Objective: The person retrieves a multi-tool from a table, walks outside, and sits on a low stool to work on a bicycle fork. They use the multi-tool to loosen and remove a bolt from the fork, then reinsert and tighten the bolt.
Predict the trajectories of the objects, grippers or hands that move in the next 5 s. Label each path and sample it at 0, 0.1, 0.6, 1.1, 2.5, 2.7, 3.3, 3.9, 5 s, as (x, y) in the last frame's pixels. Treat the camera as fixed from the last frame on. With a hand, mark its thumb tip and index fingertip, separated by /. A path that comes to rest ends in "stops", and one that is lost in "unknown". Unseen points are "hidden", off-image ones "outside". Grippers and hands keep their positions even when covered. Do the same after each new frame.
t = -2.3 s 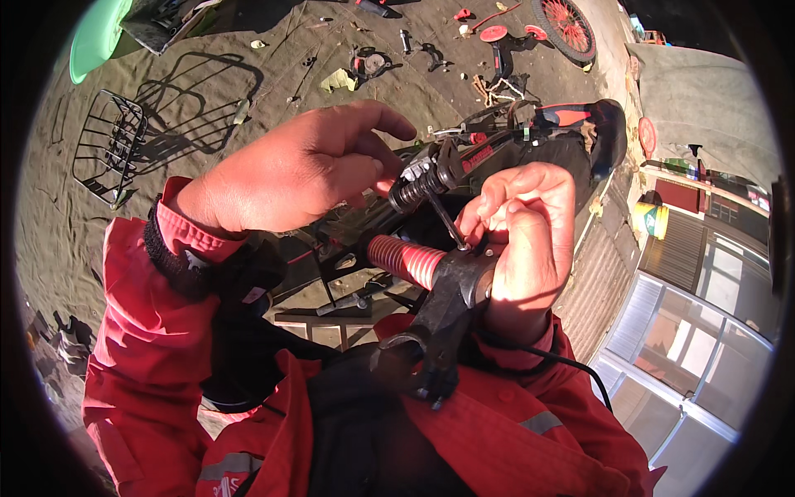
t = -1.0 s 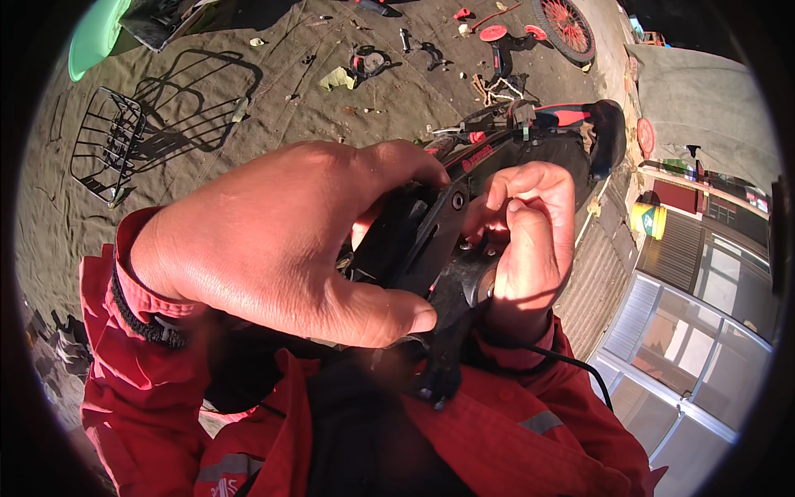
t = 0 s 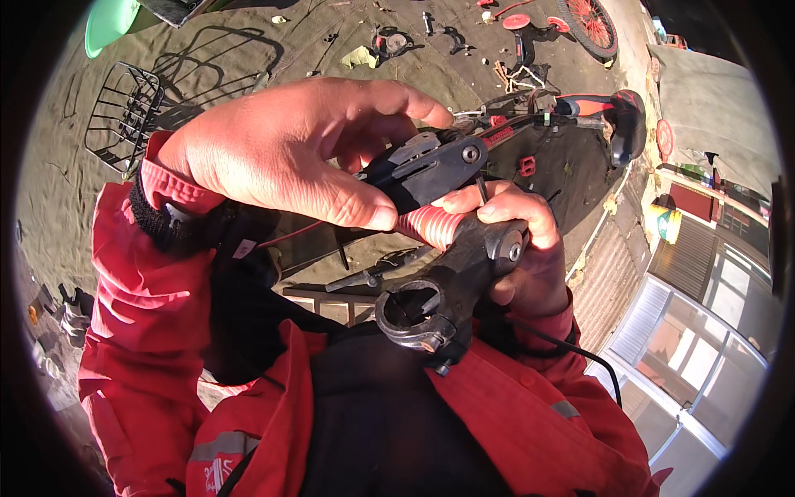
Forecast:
black folding multi-tool: (425, 170) (425, 167) (421, 163) (424, 158) (418, 141) (376, 64) (270, 54) (182, 195) (218, 224)
bicycle fork with black stem and red frame: (457, 276) (458, 274) (456, 275) (456, 271) (449, 261) (446, 261) (449, 209) (436, 153) (435, 149)
left hand: (389, 238)/(435, 122) (389, 233)/(441, 123) (384, 218)/(445, 122) (400, 216)/(448, 128) (392, 176)/(449, 118) (368, 96)/(397, 45) (266, 60)/(290, 27) (180, 201)/(196, 150) (222, 228)/(221, 191)
right hand: (458, 293)/(474, 210) (467, 293)/(480, 210) (469, 292)/(475, 213) (471, 296)/(476, 213) (476, 296)/(471, 196) (477, 289)/(469, 191) (492, 220)/(485, 119) (495, 153)/(483, 91) (483, 190)/(439, 80)

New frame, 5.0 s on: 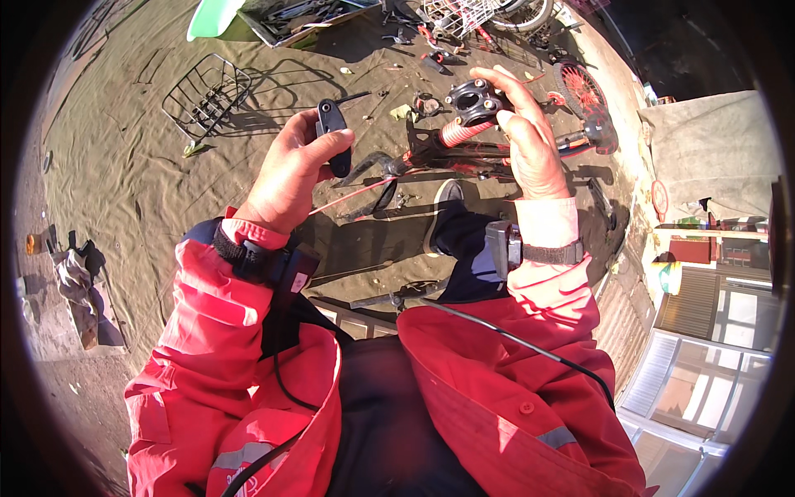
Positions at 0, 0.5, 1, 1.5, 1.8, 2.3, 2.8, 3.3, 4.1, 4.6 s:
black folding multi-tool: (333, 137) (333, 136) (331, 138) (335, 154) (347, 179) (439, 117) (451, 140) stops
left hand: (345, 130)/(339, 122) (344, 130)/(339, 122) (341, 129)/(340, 120) (322, 96)/(355, 123) (352, 130)/(373, 135) (452, 115)/(453, 94) (461, 107)/(462, 90) (469, 98)/(453, 86) (464, 94)/(453, 82) (460, 95)/(452, 80)
right hand: (504, 118)/(480, 76) (496, 108)/(478, 69) (493, 107)/(478, 70) (489, 110)/(479, 72) (486, 113)/(476, 70) (479, 110)/(475, 69) (475, 114)/(475, 72) stops

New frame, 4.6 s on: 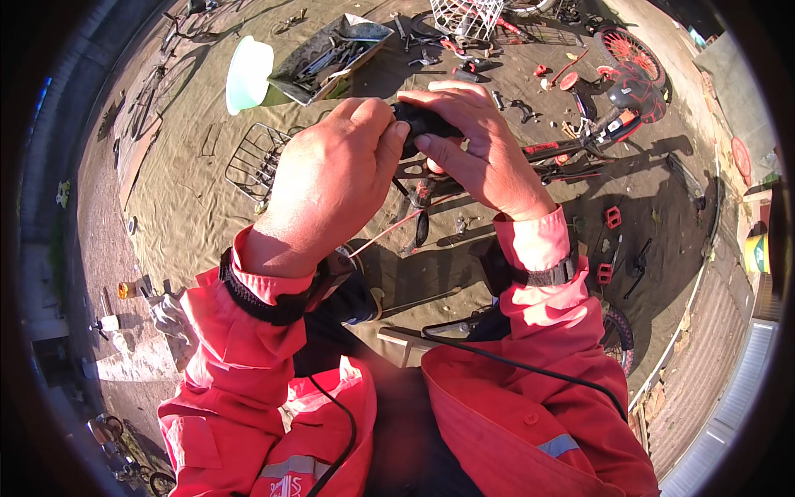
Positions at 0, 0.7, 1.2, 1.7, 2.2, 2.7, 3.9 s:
right hand: (420, 144)/(411, 98) (421, 137)/(408, 95) (422, 143)/(411, 99) (423, 136)/(412, 89) (482, 87)/(442, 66) (455, 106)/(420, 100) (421, 134)/(417, 99)

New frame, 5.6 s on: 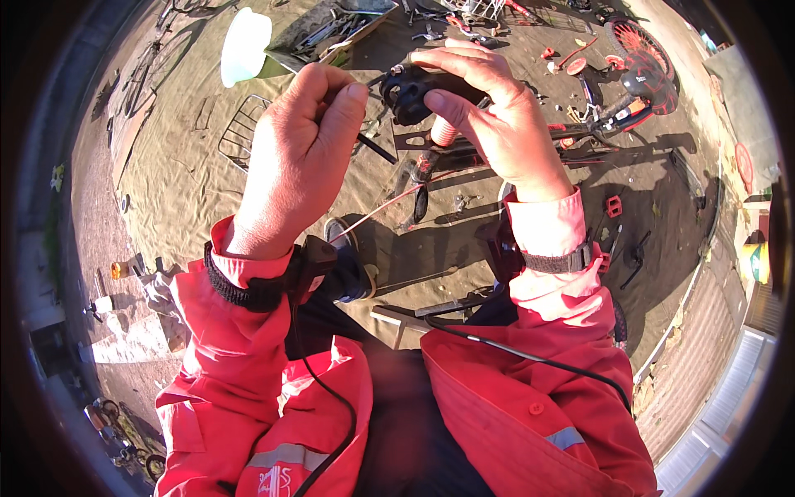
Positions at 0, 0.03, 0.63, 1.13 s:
black folding multi-tool: (356, 139) (368, 140) (388, 126) (327, 128)
small metal stem bolt: (374, 82) (378, 84) (429, 101) (437, 96)
left hand: (365, 93)/(358, 99) (370, 94)/(364, 97) (416, 116)/(401, 101) (344, 58)/(345, 66)
right hand: (425, 103)/(419, 65) (425, 104)/(421, 66) (437, 104)/(434, 88) (448, 97)/(445, 92)

